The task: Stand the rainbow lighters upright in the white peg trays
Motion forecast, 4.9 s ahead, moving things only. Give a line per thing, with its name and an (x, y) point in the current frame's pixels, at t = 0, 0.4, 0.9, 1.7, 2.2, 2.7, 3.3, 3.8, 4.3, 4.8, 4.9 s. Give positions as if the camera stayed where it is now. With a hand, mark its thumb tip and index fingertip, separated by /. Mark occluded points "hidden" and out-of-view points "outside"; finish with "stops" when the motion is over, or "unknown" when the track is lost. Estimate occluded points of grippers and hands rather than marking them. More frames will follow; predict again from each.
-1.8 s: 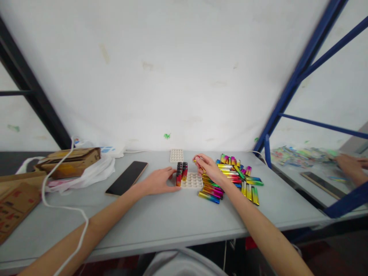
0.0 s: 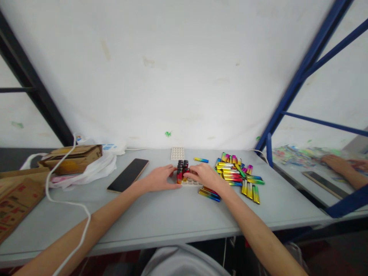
blue and gold lighter: (201, 160) (201, 160) (204, 157) (203, 160) (201, 163) (192, 171) (186, 177) stops
magenta and gold lighter: (214, 188) (214, 188) (214, 188) (214, 188) (214, 188) (214, 188) (214, 188) (214, 188) (215, 187) (214, 176) (212, 168)
right hand: (184, 176)/(189, 178) (205, 160)/(203, 157) (208, 160)/(205, 156) (195, 157)/(200, 165) (195, 161)/(199, 167) (191, 163)/(194, 168) (185, 179)/(189, 181) (209, 185)/(211, 186) (219, 188)/(218, 188) (215, 178)/(214, 176) (212, 164)/(210, 164)

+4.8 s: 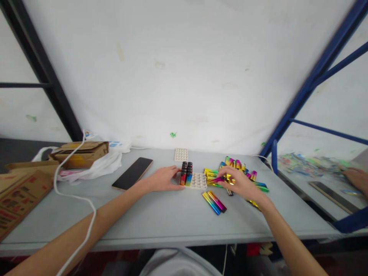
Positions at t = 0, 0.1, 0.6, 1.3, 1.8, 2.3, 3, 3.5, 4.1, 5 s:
magenta and gold lighter: (219, 179) (217, 172) (204, 156) (207, 163) (203, 162) (195, 168) stops
magenta and gold lighter: (217, 202) (217, 202) (217, 202) (217, 202) (217, 202) (217, 202) (217, 202) (221, 194) (216, 154) (212, 158)
right hand: (219, 182)/(218, 179) (217, 168)/(215, 168) (201, 152)/(200, 156) (199, 158)/(203, 168) (198, 158)/(197, 164) (193, 163)/(196, 169) (208, 179)/(210, 181) (221, 196)/(222, 198) (215, 155)/(214, 155) (210, 155)/(210, 154)

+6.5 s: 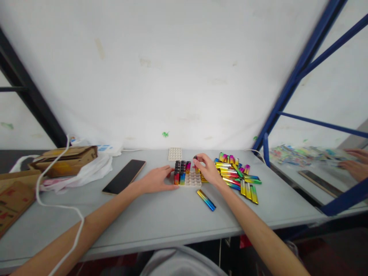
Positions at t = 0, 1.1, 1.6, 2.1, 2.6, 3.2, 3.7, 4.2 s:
magenta and gold lighter: (196, 164) (189, 171) stops
blue and gold lighter: (206, 200) (206, 200) (206, 199) (215, 167) (204, 156) (204, 164) (202, 162) (192, 171)
right hand: (195, 160)/(194, 160) (187, 170)/(191, 171) (213, 206)/(214, 202) (216, 167)/(213, 167) (199, 151)/(197, 155) (199, 162)/(203, 169) (198, 159)/(196, 165) (191, 167)/(197, 174)

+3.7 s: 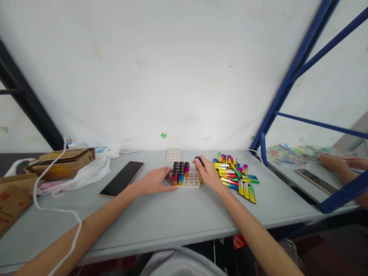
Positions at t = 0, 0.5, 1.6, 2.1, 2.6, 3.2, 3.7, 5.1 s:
blue and gold lighter: (200, 163) (190, 172) (186, 174) stops
green and gold lighter: hidden hidden (207, 171) (205, 165) (202, 165) (209, 165) (210, 165) (187, 178)
right hand: (195, 160)/(194, 166) (189, 168)/(195, 175) (208, 178)/(207, 173) (205, 166)/(204, 166) (202, 162)/(199, 168) (204, 161)/(206, 170) (205, 160)/(206, 170) (188, 175)/(187, 176)

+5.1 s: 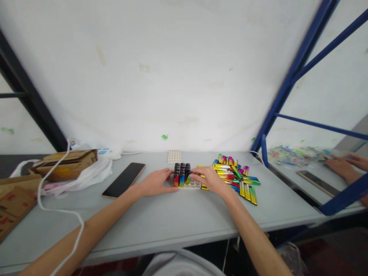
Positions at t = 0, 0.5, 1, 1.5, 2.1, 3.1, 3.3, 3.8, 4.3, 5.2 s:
silver and gold lighter: hidden hidden (220, 168) (213, 160) (208, 163) (209, 166) (208, 165) (195, 179) (188, 181) (187, 181)
right hand: (190, 176)/(189, 177) (205, 165)/(206, 168) (222, 167)/(222, 167) (211, 158)/(212, 159) (203, 161)/(209, 170) (204, 167)/(209, 173) (201, 164)/(208, 171) (193, 174)/(200, 181) (188, 180)/(193, 182) (226, 156)/(223, 156)

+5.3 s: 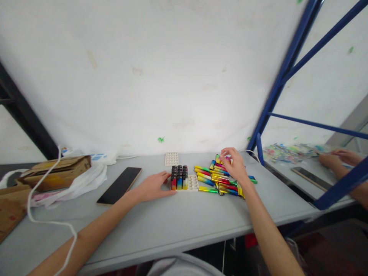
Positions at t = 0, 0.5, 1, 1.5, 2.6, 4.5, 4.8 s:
red and gold lighter: hidden (222, 166) (216, 161) (208, 162) (214, 166) (191, 175) (191, 176)
right hand: (222, 156)/(221, 154) (222, 167)/(221, 167) (217, 160)/(215, 164) (208, 162)/(207, 162) (207, 165)/(213, 172) (193, 181)/(194, 181) (203, 189)/(204, 186)

